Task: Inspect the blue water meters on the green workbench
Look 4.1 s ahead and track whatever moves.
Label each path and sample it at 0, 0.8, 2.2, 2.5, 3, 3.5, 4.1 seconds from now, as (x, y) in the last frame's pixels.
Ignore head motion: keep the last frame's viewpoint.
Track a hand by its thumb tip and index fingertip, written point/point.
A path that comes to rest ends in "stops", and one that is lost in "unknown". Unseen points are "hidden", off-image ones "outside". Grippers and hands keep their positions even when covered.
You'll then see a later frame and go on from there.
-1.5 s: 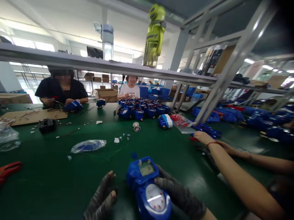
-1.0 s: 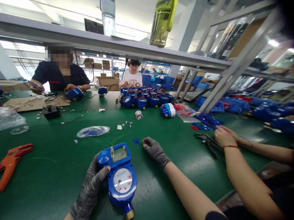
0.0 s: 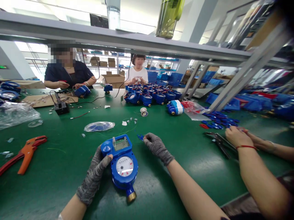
blue water meter: (122, 163) (121, 163) (121, 163) (122, 162) (122, 162) (121, 162) (116, 166)
right hand: (144, 139)/(144, 140) (133, 153)/(132, 153) unknown

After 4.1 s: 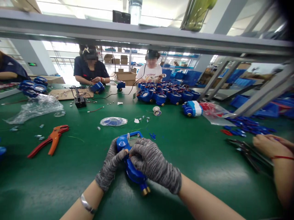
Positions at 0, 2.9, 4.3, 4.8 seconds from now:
blue water meter: (132, 160) (129, 158) (128, 142) (135, 138)
right hand: (133, 155)/(132, 156) (153, 140)/(152, 139) (140, 145)/(138, 140) (141, 145)/(140, 140)

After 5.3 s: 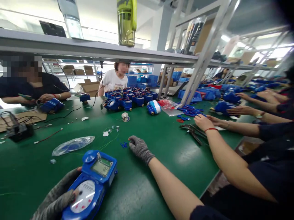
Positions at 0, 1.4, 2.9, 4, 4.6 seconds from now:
blue water meter: hidden hidden (84, 187) (86, 194) (86, 195)
right hand: (130, 144)/(128, 140) (131, 145)/(130, 145) (133, 148)/(132, 148) (113, 167)/(110, 165) (115, 172)/(111, 173)

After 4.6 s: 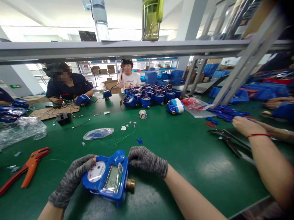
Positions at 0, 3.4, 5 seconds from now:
blue water meter: (107, 175) (45, 166) (45, 166)
right hand: (131, 163)/(128, 163) (124, 166)/(119, 161) (128, 171)/(120, 165)

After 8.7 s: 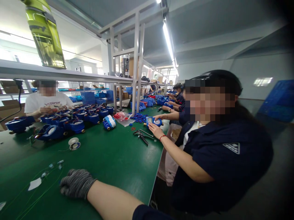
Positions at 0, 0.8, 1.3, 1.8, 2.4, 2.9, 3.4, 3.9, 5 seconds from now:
right hand: (56, 195)/(61, 185) (57, 194)/(63, 180) (63, 190)/(66, 183) (74, 180)/(69, 182) (77, 176)/(69, 180) stops

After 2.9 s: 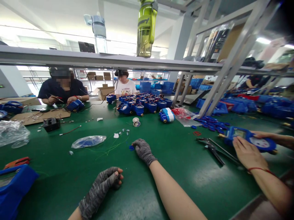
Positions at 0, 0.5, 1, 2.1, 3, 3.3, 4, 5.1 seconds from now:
right hand: (137, 146)/(133, 145) (136, 146)/(133, 145) (136, 146)/(133, 144) (136, 146)/(133, 144) (133, 146)/(131, 142) (133, 146)/(132, 144) (131, 148)/(132, 143) (133, 150)/(133, 142)

